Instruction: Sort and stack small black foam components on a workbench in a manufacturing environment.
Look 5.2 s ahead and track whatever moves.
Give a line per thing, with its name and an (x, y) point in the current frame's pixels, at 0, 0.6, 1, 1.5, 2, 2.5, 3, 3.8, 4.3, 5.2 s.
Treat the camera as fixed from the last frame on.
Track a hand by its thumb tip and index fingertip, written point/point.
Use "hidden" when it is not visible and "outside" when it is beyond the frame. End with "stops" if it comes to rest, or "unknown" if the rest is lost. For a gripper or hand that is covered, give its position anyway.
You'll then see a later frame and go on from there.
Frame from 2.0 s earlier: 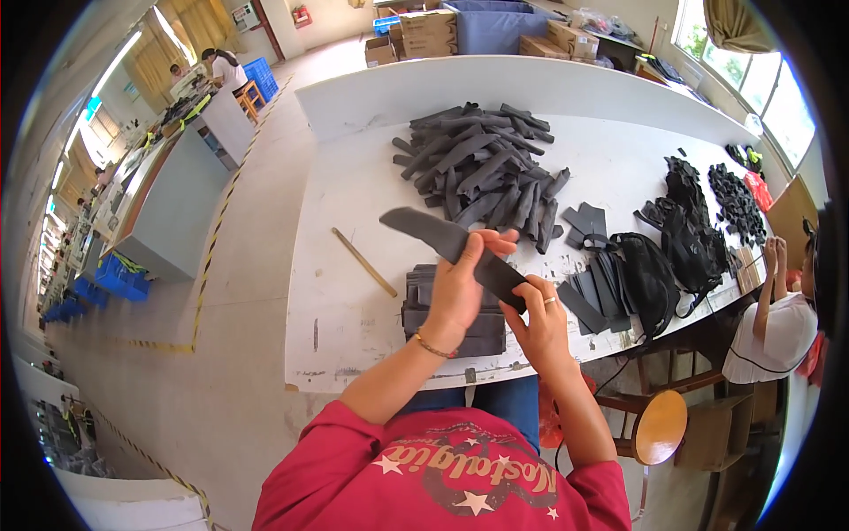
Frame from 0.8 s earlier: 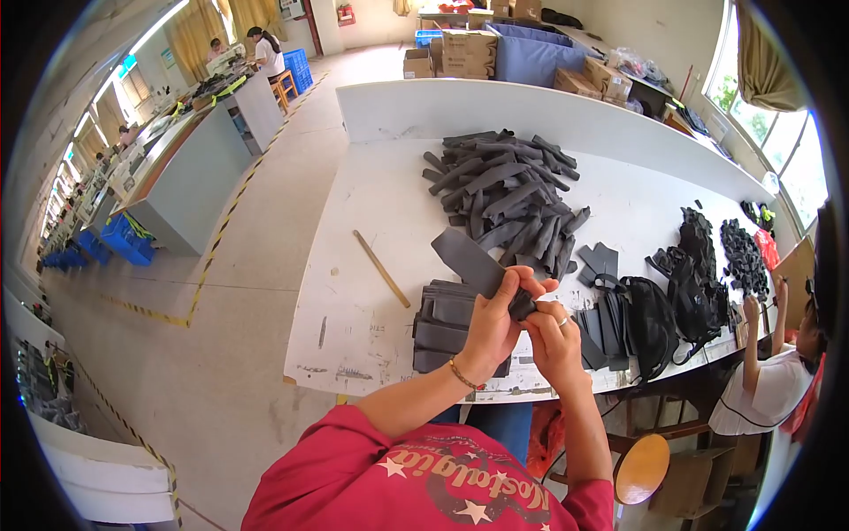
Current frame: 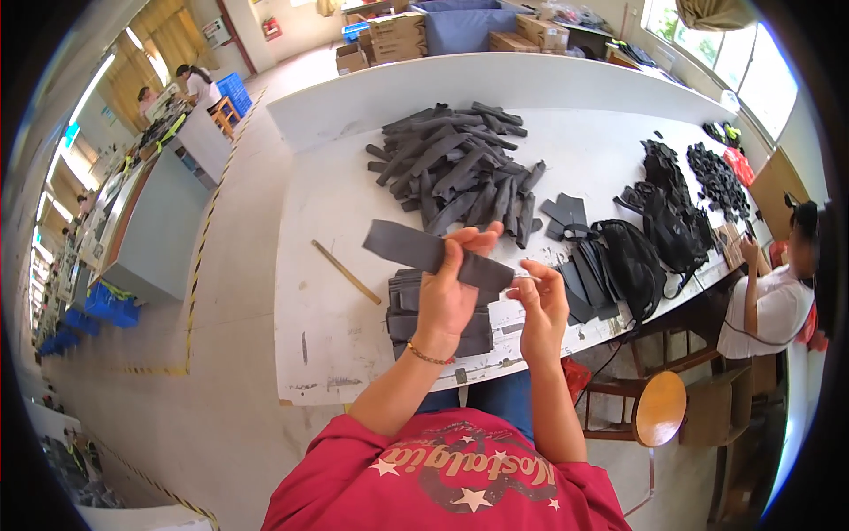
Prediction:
dark gray fabric sleeve: (436, 255) (451, 280) (456, 292) stops
dark gray fabric sleeve: hidden hidden hidden (486, 231) (461, 216) (454, 232) (468, 241) (427, 240) (410, 238) (425, 248)
black foam strip: hidden (565, 295) (565, 295) (554, 293) (547, 278) (517, 292) (541, 282) (489, 288) hidden hidden
left hand: (453, 241)/(478, 231) (406, 255)/(409, 251) (435, 224)/(435, 223) (493, 201)/(486, 197) (456, 206)/(454, 203) (455, 233)/(449, 222) (468, 241)/(467, 227) (464, 241)/(482, 244) (447, 242)/(469, 246) (453, 245)/(479, 240)
right hand: (523, 280)/(524, 272) (502, 263)/(502, 271) (500, 280)/(510, 277) (555, 312)/(560, 303) (540, 290)/(555, 281) (507, 306)/(519, 279) (523, 286)/(531, 269) (476, 298)/(484, 277) (472, 294)/(477, 275) (489, 293)/(493, 289)

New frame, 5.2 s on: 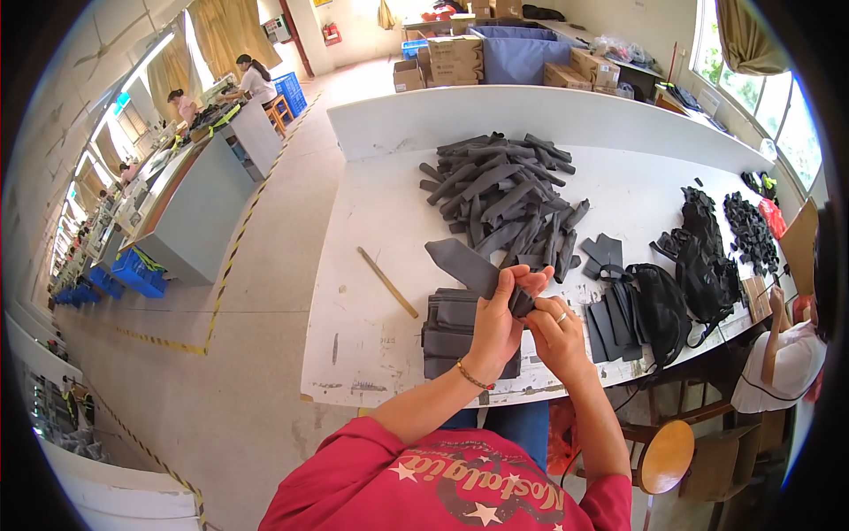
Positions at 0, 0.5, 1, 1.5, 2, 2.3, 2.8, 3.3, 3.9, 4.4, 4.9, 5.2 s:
dark gray fabric sleeve: (474, 269) (476, 272) (494, 280) (506, 285) (491, 295) (491, 298) (482, 308) (473, 347) (484, 345) stops
dark gray fabric sleeve: hidden hidden hidden hidden hidden hidden hidden (553, 242) (553, 242) (540, 230) (515, 230) (508, 243)
left hand: (501, 271)/(525, 269) (501, 268)/(525, 265) (503, 271)/(529, 266) (458, 259)/(470, 250) (449, 271)/(451, 255) (450, 280)/(440, 278) (436, 278)/(429, 252) (439, 333)/(431, 325) (529, 232)/(524, 233) (533, 232)/(530, 232) (511, 234)/(506, 233) (507, 246)/(507, 248)
right hand: (527, 320)/(532, 317) (527, 314)/(529, 298) (547, 300)/(542, 300) (550, 310)/(550, 308) (541, 314)/(541, 312) (540, 316)/(541, 312) (540, 323)/(540, 321) (513, 346)/(527, 338) (608, 330)/(610, 332) (624, 315)/(632, 314) (626, 322)/(629, 319) (615, 324)/(620, 319)

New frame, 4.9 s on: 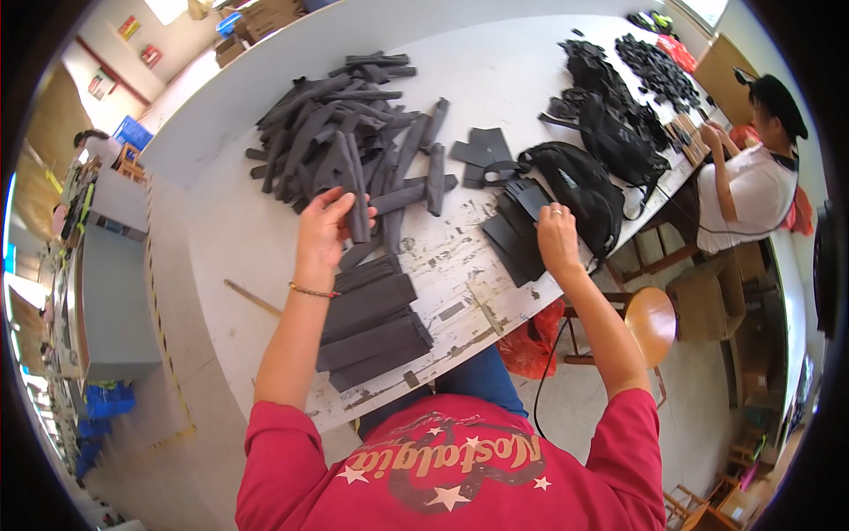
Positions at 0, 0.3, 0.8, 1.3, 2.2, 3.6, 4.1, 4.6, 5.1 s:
dark gray fabric sleeve: (353, 186) (347, 209) (333, 248) (329, 249) (344, 257) (328, 275) (328, 293) (330, 289) (316, 302)
black foam strip: (535, 203) (529, 215) (498, 234) (472, 264) (416, 292) (410, 313) hidden hidden hidden
left hand: (350, 193)/(347, 191) (347, 214)/(351, 214) (338, 248)/(346, 241) (335, 248)/(344, 240) (351, 260)/(354, 247) (367, 278)/(383, 279) (328, 293)/(356, 277) (340, 293)/(368, 276) (308, 297)/(337, 275)
right hand: (544, 220)/(546, 215) (528, 235)/(531, 229) (496, 247)/(501, 226) (472, 282)/(477, 248) (431, 305)/(423, 285) (410, 317)/(407, 307) (401, 317)/(402, 316) (395, 319)/(392, 315) (404, 292)/(398, 290)

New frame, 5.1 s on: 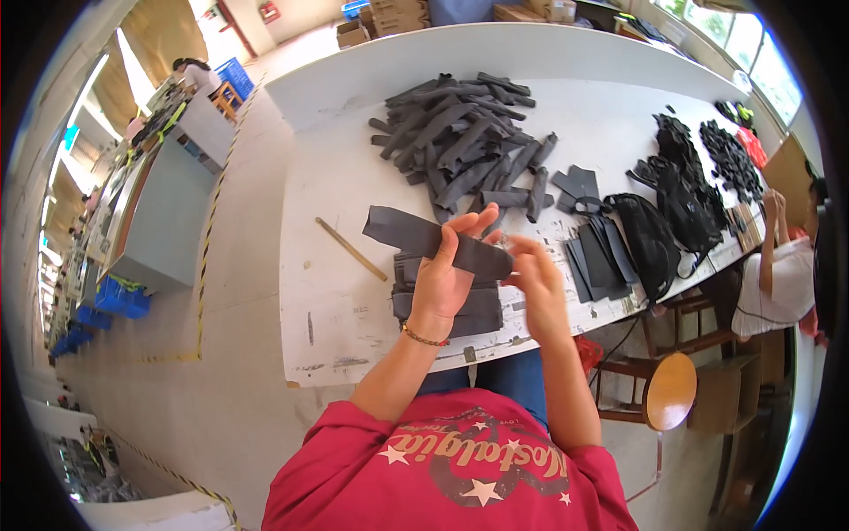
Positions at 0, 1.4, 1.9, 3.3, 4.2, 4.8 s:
dark gray fabric sleeve: (435, 242) (472, 267) (472, 267) (472, 267) hidden hidden
dark gray fabric sleeve: (537, 194) (537, 194) (523, 159) (461, 217) (479, 228) (454, 202)
black foam strip: hidden (598, 247) (603, 253) (549, 251) (543, 257) (522, 265)
left hand: (442, 227)/(473, 219) (510, 172)/(506, 174) (521, 177)/(514, 172) (466, 206)/(483, 208) (490, 223)/(491, 213) (500, 222)/(511, 211)
right hand: (515, 254)/(508, 253) (598, 251)/(600, 254) (595, 262)/(597, 261) (546, 263)/(561, 261) (550, 269)/(553, 254) (524, 281)/(538, 254)

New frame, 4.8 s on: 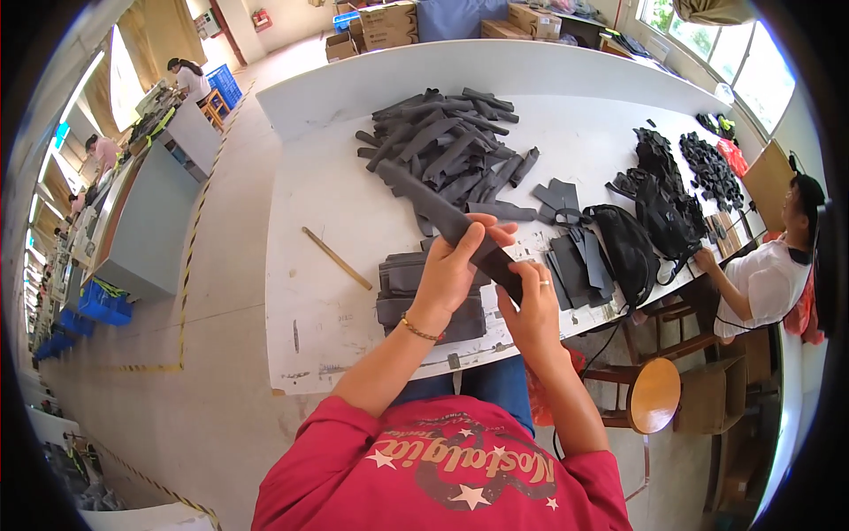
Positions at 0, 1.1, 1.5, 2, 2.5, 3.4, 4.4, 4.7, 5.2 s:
dark gray fabric sleeve: (435, 208) (436, 226) (441, 226) (439, 232) (441, 229) (456, 264) (446, 275) stops
left hand: (479, 227)/(490, 217) (477, 230)/(497, 230) (453, 212)/(476, 208) (457, 222)/(479, 217) (455, 219)/(480, 209) (414, 237)/(427, 237) (437, 317)/(437, 307) (453, 335)/(457, 316) (455, 333)/(459, 315)
right hand: (504, 284)/(517, 258) (492, 286)/(502, 268) (501, 275)/(506, 269) (496, 273)/(501, 268) (494, 268)/(497, 261) (511, 274)/(518, 273) (477, 263)/(483, 241) (441, 285)/(427, 253) (440, 280)/(445, 248)

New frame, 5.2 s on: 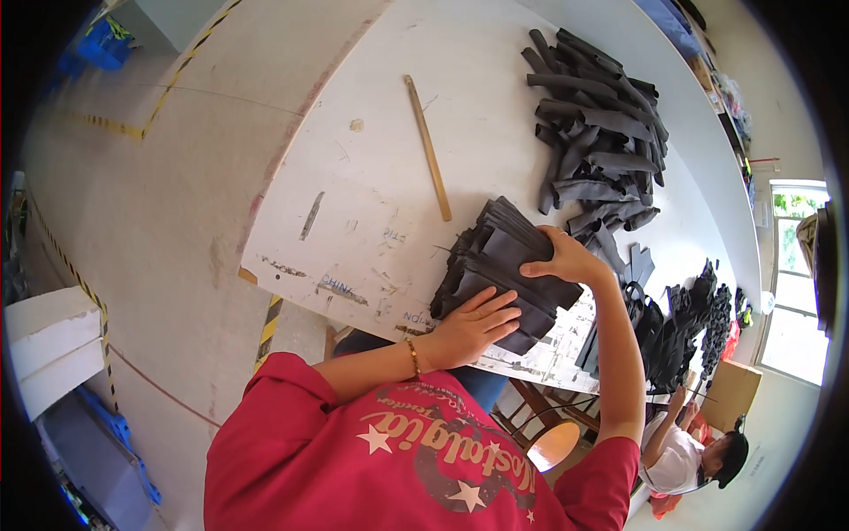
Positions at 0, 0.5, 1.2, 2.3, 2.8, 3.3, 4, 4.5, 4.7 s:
stack of flat gray sleeves: (523, 248) (535, 255) (626, 275) (534, 241) (516, 229) (511, 217) (484, 206) (499, 195) (496, 196)
dark gray fabric sleeve: hidden hidden (592, 287) (608, 275) stops
left hand: (498, 336)/(516, 324) (496, 339)/(516, 328) (578, 295)/(580, 197) (503, 244)/(546, 209) (479, 223)/(534, 193) (473, 212)/(515, 165) (461, 205)/(491, 139) (462, 208)/(487, 135) (457, 211)/(488, 135)
right hand: (523, 273)/(538, 232) (536, 282)/(543, 242) (619, 286)/(630, 251) (596, 286)/(599, 269) (558, 256)/(567, 236) (521, 188)/(533, 162) (487, 135)/(527, 100) (534, 259)/(547, 251) (516, 264)/(530, 254)

